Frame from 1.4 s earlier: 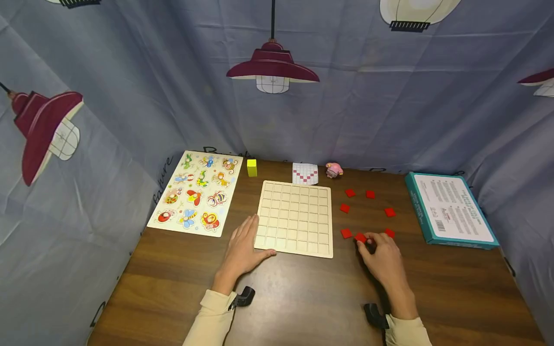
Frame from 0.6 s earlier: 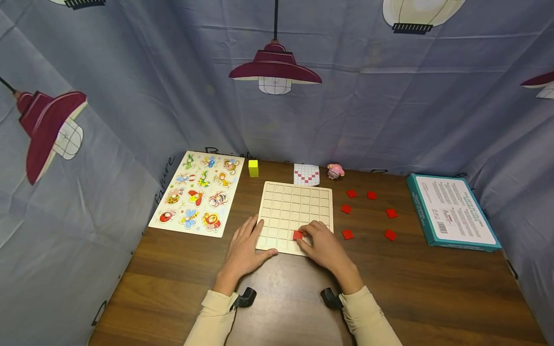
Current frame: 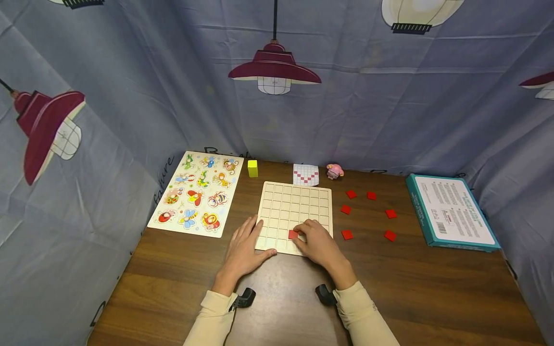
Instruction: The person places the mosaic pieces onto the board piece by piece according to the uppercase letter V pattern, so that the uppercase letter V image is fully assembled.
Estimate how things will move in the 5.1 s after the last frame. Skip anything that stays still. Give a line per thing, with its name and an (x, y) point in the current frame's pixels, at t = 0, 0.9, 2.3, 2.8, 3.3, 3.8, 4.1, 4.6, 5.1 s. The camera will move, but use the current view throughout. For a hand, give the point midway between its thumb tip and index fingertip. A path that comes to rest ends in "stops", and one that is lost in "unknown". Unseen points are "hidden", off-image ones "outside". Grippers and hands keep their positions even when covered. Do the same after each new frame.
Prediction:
red square mosaic tile: (347, 235) hidden (346, 236) (343, 232) (319, 227) (287, 224) stops
right hand: (299, 237) (329, 234) (355, 238) (352, 237) (327, 230) (297, 227) (290, 226) (290, 227) (310, 225)

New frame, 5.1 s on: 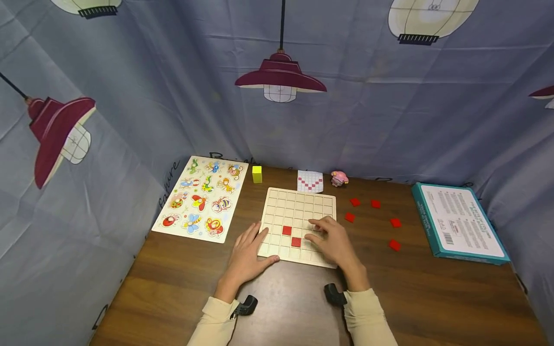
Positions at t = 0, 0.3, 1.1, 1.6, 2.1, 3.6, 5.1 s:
red square mosaic tile: (395, 245) (395, 245) (395, 246) (394, 245) (393, 245) (336, 229) (280, 219)
right hand: (313, 232) (371, 243) (404, 248) (405, 249) (404, 249) (344, 232) (288, 220)

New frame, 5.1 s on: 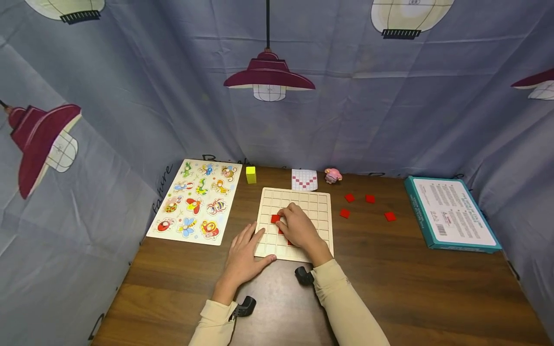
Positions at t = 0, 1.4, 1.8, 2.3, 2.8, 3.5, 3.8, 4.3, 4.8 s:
right hand: (283, 219) (282, 216) (337, 210) (356, 219) stops

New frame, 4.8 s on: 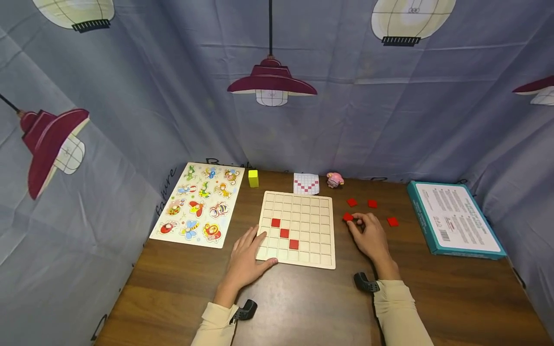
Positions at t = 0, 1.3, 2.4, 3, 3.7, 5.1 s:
red square mosaic tile: (348, 217) (289, 209) (269, 212) stops
right hand: (357, 221) (298, 211) (276, 213) (274, 213) (274, 214) (325, 208)

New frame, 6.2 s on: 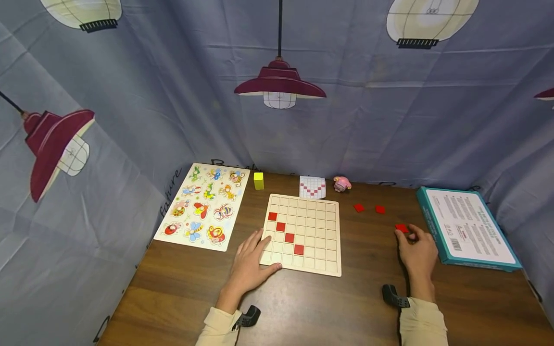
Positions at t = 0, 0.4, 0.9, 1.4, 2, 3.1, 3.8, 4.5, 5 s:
red square mosaic tile: (401, 228) (397, 227) (395, 228) (385, 229) (345, 236) (310, 240) stops
right hand: (411, 229) (410, 229) (406, 232) (395, 234) (354, 239) (319, 243) (317, 243) (361, 224) (386, 211)

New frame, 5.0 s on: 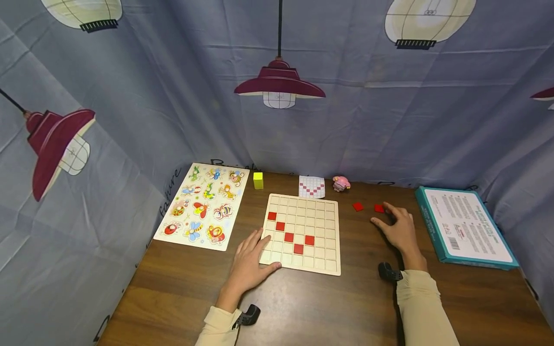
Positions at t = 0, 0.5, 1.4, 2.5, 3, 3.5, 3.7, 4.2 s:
red square mosaic tile: (379, 209) (377, 212) (376, 214) (348, 227) (325, 231) (320, 231) stops
right hand: (385, 211) (385, 212) (386, 217) (355, 229) (333, 233) (329, 233) stops

